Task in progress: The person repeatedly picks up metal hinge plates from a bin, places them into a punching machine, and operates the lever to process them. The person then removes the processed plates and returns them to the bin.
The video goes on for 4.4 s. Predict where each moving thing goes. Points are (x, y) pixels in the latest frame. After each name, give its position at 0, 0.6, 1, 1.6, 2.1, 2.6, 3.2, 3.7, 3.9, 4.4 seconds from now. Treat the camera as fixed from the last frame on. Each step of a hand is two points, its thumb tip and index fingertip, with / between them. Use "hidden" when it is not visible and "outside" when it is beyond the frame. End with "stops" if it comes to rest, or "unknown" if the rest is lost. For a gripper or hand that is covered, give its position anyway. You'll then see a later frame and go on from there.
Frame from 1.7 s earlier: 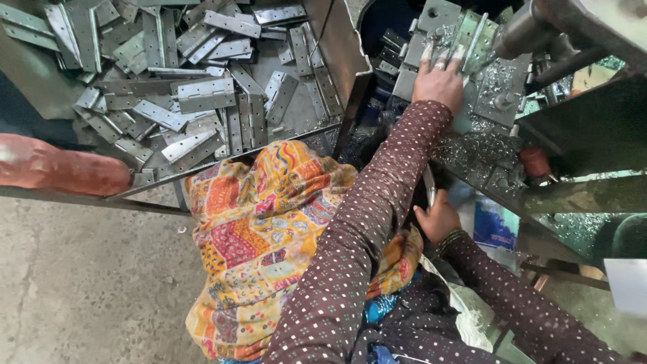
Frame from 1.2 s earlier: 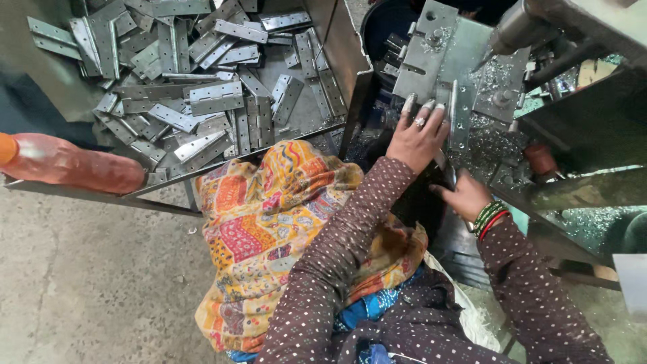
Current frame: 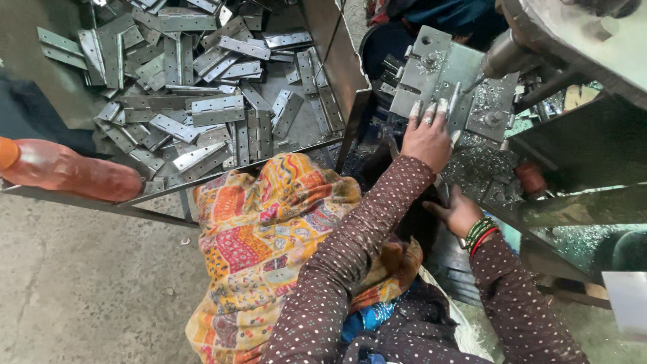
steel hinge: (452, 106) (458, 104) (459, 96) (463, 92) (466, 80) (473, 69) (458, 72) stops
left hand: (450, 140)/(443, 121) (449, 138)/(446, 126) (446, 137)/(445, 124) (451, 119)/(446, 111) (457, 118)/(454, 110) (456, 117)/(453, 116) (429, 121)/(423, 111) (245, 160)/(235, 155) (254, 160)/(248, 154) (264, 157)/(256, 143)
right hand: (428, 206)/(452, 197) (432, 202)/(458, 180) (418, 216)/(437, 207) (418, 217)/(436, 209) (426, 210)/(446, 195) (433, 210)/(455, 193) (425, 206)/(452, 194) (434, 212)/(453, 211) (438, 212)/(455, 211) (430, 211)/(449, 207)

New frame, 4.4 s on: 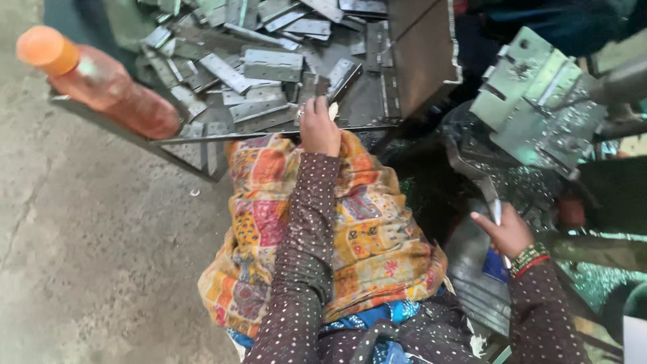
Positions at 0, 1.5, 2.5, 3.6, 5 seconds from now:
metal machine lever: (489, 192) (478, 199) (483, 191) (497, 190) (488, 193)
steel hinge: (311, 99) (539, 110) (559, 84) (545, 92) (528, 119)
left hand: (327, 115)/(325, 99) (526, 142)/(525, 123) (543, 116)/(545, 105) (529, 131)/(524, 122) (527, 141)/(532, 113)
right hand: (475, 217)/(494, 219) (460, 218)/(489, 207) (467, 209)/(493, 202) (478, 209)/(498, 208) (468, 210)/(498, 210)

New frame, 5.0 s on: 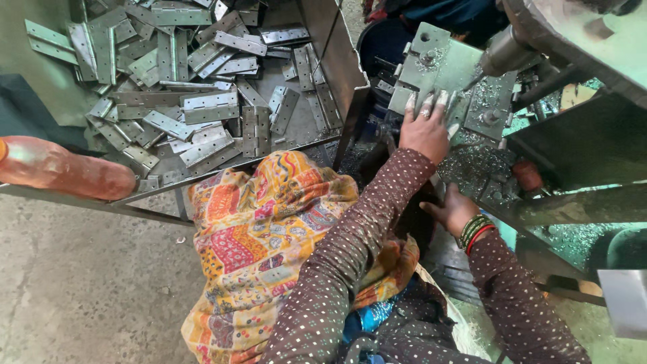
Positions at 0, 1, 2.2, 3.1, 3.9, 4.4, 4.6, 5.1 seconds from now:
steel hinge: (451, 111) (461, 109) (460, 94) (466, 72) (484, 56) (470, 64) (464, 68) (464, 68)
left hand: (450, 133)/(446, 108) (449, 131)/(447, 122) (450, 122)/(447, 115) (456, 104)/(455, 105) (462, 95)/(458, 96) (313, 128)/(301, 118) (210, 161)/(200, 152) (225, 157)/(218, 154)
right hand: (423, 206)/(451, 199) (427, 207)/(452, 191) (430, 204)/(456, 195) (427, 200)/(448, 187) (422, 210)/(442, 202) (431, 206)/(449, 205) (432, 212)/(449, 215) (433, 211)/(446, 216)

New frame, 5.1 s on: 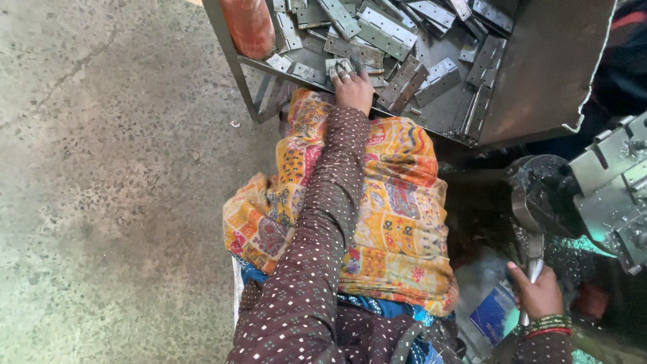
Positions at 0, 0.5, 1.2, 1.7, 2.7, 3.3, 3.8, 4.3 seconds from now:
metal machine lever: (535, 249) (534, 247) (539, 246) (530, 244) (549, 252) (518, 249) (510, 243) (513, 246)
steel hinge: (352, 71) (345, 70) (368, 75) (396, 97) (607, 196) (622, 191) (635, 176) outside
left hand: (361, 77)/(356, 70) (359, 72)/(359, 70) (366, 94)/(360, 67) (400, 114)/(393, 97) (599, 226)/(608, 199) (620, 211)/(622, 192) (612, 197)/(614, 188) (631, 194)/(629, 189)
right hand: (509, 264)/(515, 277) (510, 264)/(522, 272) (513, 263)/(526, 273) (505, 260)/(521, 270) (524, 254)/(542, 258) (493, 258)/(529, 260) (475, 256)/(496, 262) (495, 255)/(523, 258)

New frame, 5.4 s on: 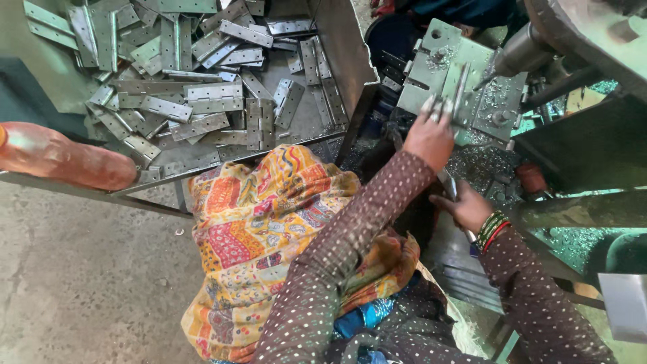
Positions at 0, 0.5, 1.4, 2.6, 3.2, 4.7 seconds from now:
metal machine lever: (448, 181) (448, 186) (443, 180) (451, 172) (450, 175) (430, 193)
steel hinge: (460, 93) (491, 123) (464, 97) (471, 84) (468, 81) (484, 59)
left hand: (448, 134)/(446, 124) (488, 136)/(480, 126) (457, 118)/(454, 103) (459, 110)/(456, 102) (458, 109)/(454, 102) (460, 102)/(456, 100)
right hand: (435, 197)/(452, 192) (429, 202)/(444, 201) (427, 205)/(451, 195) (433, 199)/(457, 188) (432, 196)/(459, 187) (419, 211)/(440, 203)

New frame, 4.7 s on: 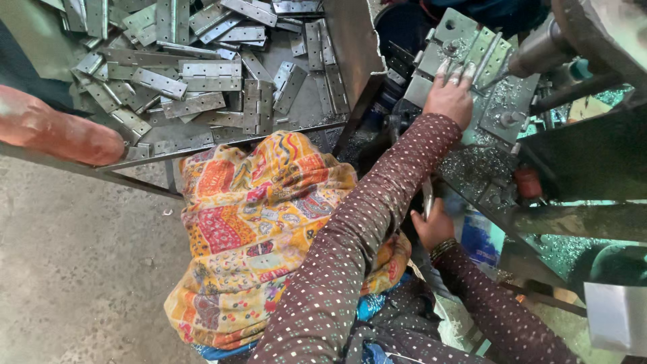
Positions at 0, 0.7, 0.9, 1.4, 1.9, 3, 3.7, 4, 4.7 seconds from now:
metal machine lever: (427, 190) (432, 184) (436, 184) (430, 178) (438, 179) (447, 179) (447, 174) (437, 178) (431, 184)
steel hinge: (486, 59) (474, 63) (474, 63) (474, 63) (474, 63) (474, 63) hidden hidden hidden
steel hinge: (258, 107) (258, 107) (259, 109) (261, 109) (456, 102) (468, 96) (478, 73) (480, 65) (478, 62)
left hand: (462, 99)/(458, 97) (265, 117)/(241, 104) (250, 125)/(243, 116) (264, 124)/(265, 109) (449, 136)/(453, 112) (460, 118)/(456, 103) (464, 109)/(461, 100) stops
right hand: (415, 208)/(436, 200) (423, 211)/(443, 211) (426, 211)/(445, 208) (421, 206)/(442, 203) (427, 202)/(442, 196) (430, 197)/(453, 190) (428, 197)/(453, 193) (419, 202)/(437, 196) (415, 207)/(435, 198)

